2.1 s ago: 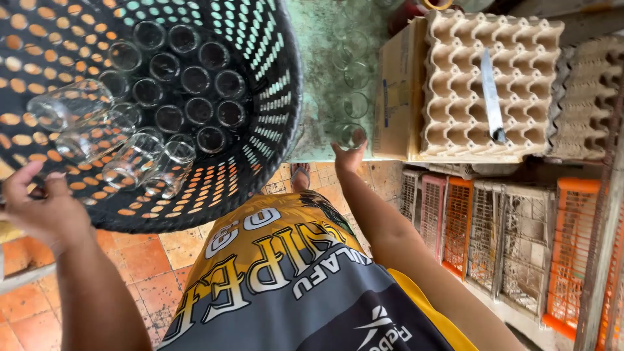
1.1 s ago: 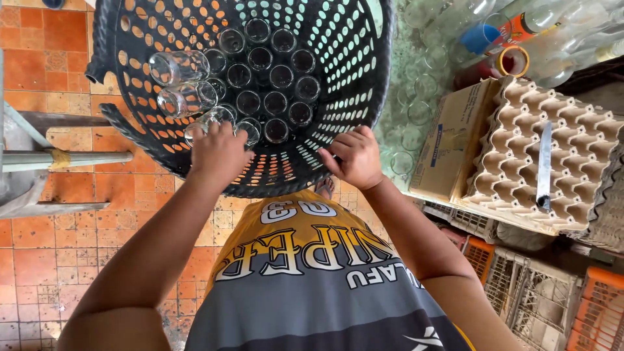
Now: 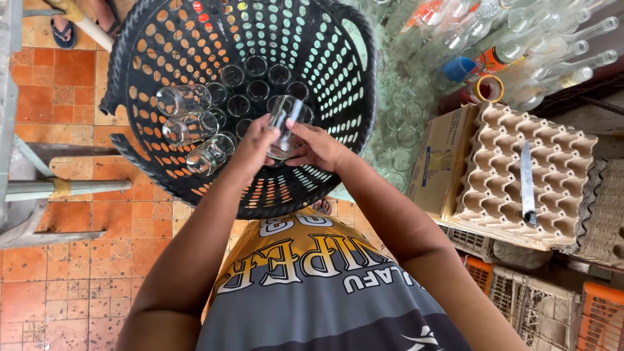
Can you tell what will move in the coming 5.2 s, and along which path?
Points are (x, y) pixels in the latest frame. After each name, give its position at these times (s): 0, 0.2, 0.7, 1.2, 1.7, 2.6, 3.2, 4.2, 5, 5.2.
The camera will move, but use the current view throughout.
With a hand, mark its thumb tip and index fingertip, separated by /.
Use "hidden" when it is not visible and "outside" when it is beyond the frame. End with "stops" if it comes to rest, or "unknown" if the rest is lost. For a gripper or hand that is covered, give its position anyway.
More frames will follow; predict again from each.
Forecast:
kitchen knife with black handle: (527, 183) (527, 183) (527, 183) (527, 183) (527, 183) (527, 183) (527, 183) (527, 183) (513, 105) (369, 97)
clear glass jar: (287, 127) (302, 120) (455, 48) (409, 42) (404, 52) (408, 51) (402, 47) (295, 108) (298, 114) (298, 121)
left hand: (282, 129)/(271, 117) (301, 161)/(270, 127) (317, 207)/(312, 181) (322, 206)/(312, 180) (316, 206)/(313, 182) (319, 203)/(314, 180) (324, 204)/(315, 180) (276, 96)/(267, 95) (292, 108)/(272, 77) (299, 119)/(277, 76)
right hand: (284, 122)/(282, 130) (300, 108)/(298, 118) (470, 42)/(458, 16) (393, 57)/(412, 30) (394, 73)/(410, 46) (397, 69)/(413, 32) (396, 64)/(408, 38) (396, 109)/(428, 87) (505, 122)/(507, 120) (379, 96)/(364, 96)

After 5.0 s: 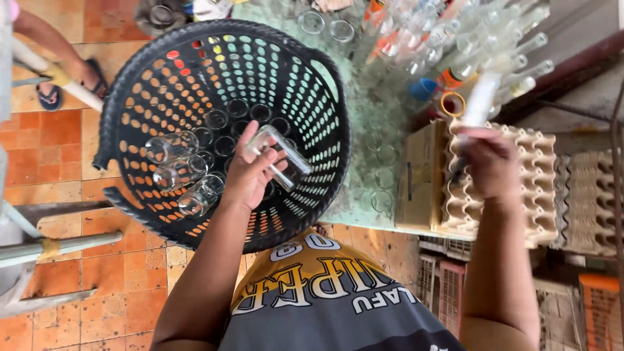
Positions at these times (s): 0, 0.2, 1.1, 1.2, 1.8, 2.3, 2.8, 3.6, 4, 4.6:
kitchen knife with black handle: (472, 125) (344, 132) (223, 162) (179, 154) (124, 221) (69, 289) (81, 293) (63, 284) (74, 272) (87, 250)
clear glass jar: (279, 157) (281, 162) (277, 159) (273, 158) (163, 214) (116, 251) (107, 251) (111, 234) (114, 229) (126, 212)
left hand: (273, 152)/(253, 124) (281, 161)/(257, 124) (192, 146)/(212, 134) (163, 143)/(188, 130) (104, 267)/(117, 251) (50, 325)/(55, 319) (63, 324)/(73, 314) (45, 313)/(58, 307) (57, 299)/(68, 297) (66, 284)/(74, 273)
right hand: (466, 142)/(467, 140) (351, 132)/(338, 133) (283, 172)/(259, 165) (272, 170)/(260, 163) (163, 236)/(152, 193) (121, 275)/(99, 223) (115, 270)/(95, 229) (120, 261)/(98, 206) (119, 260)/(100, 201) (131, 234)/(116, 191)

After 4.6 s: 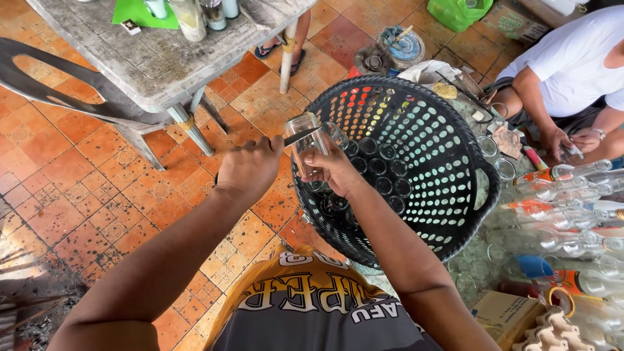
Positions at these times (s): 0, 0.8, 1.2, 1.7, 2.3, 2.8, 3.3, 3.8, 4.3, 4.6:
kitchen knife with black handle: (278, 145) (315, 141) (338, 143) (379, 153) (410, 172) (410, 161) (291, 171) (275, 169) (271, 173) (288, 159)
clear glass jar: (309, 146) (349, 145) (374, 149) (411, 167) (441, 190) (473, 212) (530, 238) (489, 223) (487, 223) hidden
left hand: (263, 152)/(269, 150) (310, 137)/(313, 138) (334, 137)/(338, 140) (386, 147)/(384, 151) (422, 170)/(420, 170) (421, 170)/(414, 167) (308, 190)/(302, 174) (298, 187)/(295, 173) (294, 186)/(292, 174) (304, 168)/(301, 162)
right hand: (305, 160)/(311, 131) (352, 159)/(343, 134) (375, 163)/(371, 138) (407, 181)/(415, 155) (427, 203)/(455, 174) (472, 228)/(473, 198) (520, 252)/(545, 241) (466, 238)/(481, 217) (465, 241)/(484, 210) (540, 219)/(586, 220)

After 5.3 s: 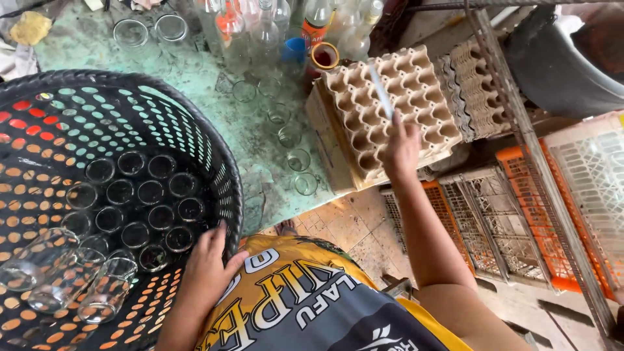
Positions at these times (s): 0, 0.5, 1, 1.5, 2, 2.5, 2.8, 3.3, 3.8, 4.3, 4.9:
kitchen knife with black handle: (387, 107) (396, 116) stops
clear glass jar: (107, 288) (107, 288) (107, 288) (107, 288) (111, 274) (111, 260) (159, 234) (187, 220) (227, 78) (247, 101) (251, 97)
left hand: (247, 253)/(223, 222) (241, 251)/(226, 226) (242, 246)/(227, 221) (241, 252)/(228, 226) (112, 272)/(82, 273) (110, 276)/(80, 270) (160, 272)/(112, 234) (185, 335)/(169, 306) (181, 339)/(177, 312) stops
right hand: (393, 139)/(397, 107) (272, 106)/(269, 64) (246, 91)/(231, 70) (217, 69)/(212, 46) (201, 242)/(194, 234) (193, 242)/(182, 217) (180, 253)/(156, 189) (179, 247)/(169, 187) (215, 108)/(240, 55) (237, 123)/(233, 94) (246, 115)/(242, 86)

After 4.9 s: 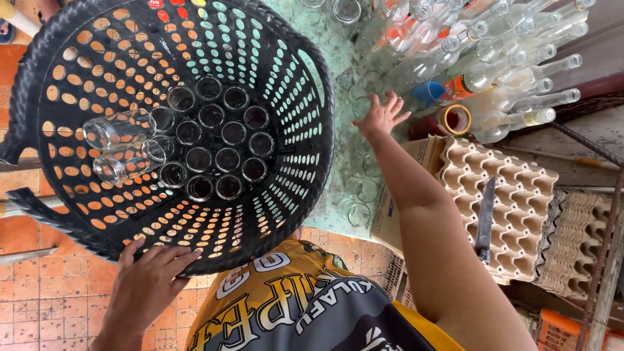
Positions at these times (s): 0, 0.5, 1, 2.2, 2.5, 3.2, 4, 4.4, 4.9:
clear glass jar: (131, 161) (131, 161) (141, 154) (164, 153) (241, 194) (353, 143) (355, 136) (354, 138) hidden
left hand: (183, 281)/(196, 253) (192, 277)/(199, 253) (144, 179)/(129, 147) (177, 169)/(138, 142) (244, 220)/(216, 176) (274, 253)/(283, 219) (271, 254)/(281, 222) (272, 253)/(280, 221) (255, 218)/(252, 208)
right hand: (353, 123)/(367, 97) (351, 130)/(368, 120) (259, 211)/(257, 197) (256, 213)/(257, 193) (260, 206)/(276, 149) (341, 157)/(355, 124) (345, 151)/(349, 125) (343, 154)/(351, 126) (254, 206)/(253, 187)

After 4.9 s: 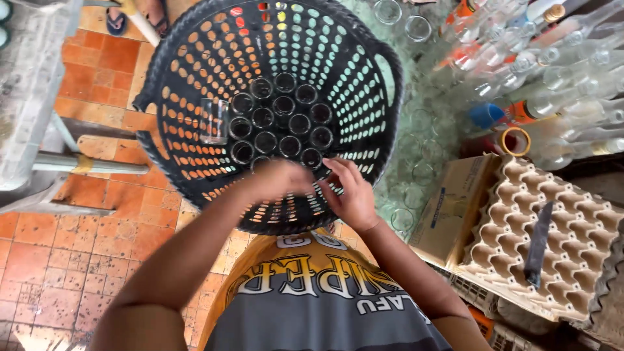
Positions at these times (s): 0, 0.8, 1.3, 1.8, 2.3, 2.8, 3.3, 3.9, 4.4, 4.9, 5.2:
clear glass jar: (215, 121) (227, 105) (331, 174) (432, 183) (390, 176) (397, 175) stops
left hand: (317, 192)/(312, 187) (220, 87)/(211, 94) (311, 147)/(309, 152) (333, 224)/(339, 195) stops
right hand: (320, 180)/(324, 161) (322, 169)/(337, 147) (335, 171)/(317, 152) (415, 176)/(439, 160) (370, 186)/(392, 165) (378, 183)/(401, 167) (378, 182)/(404, 162) (365, 190)/(394, 158) (377, 182)/(381, 172) (382, 187)/(399, 168) (385, 194)/(419, 181)

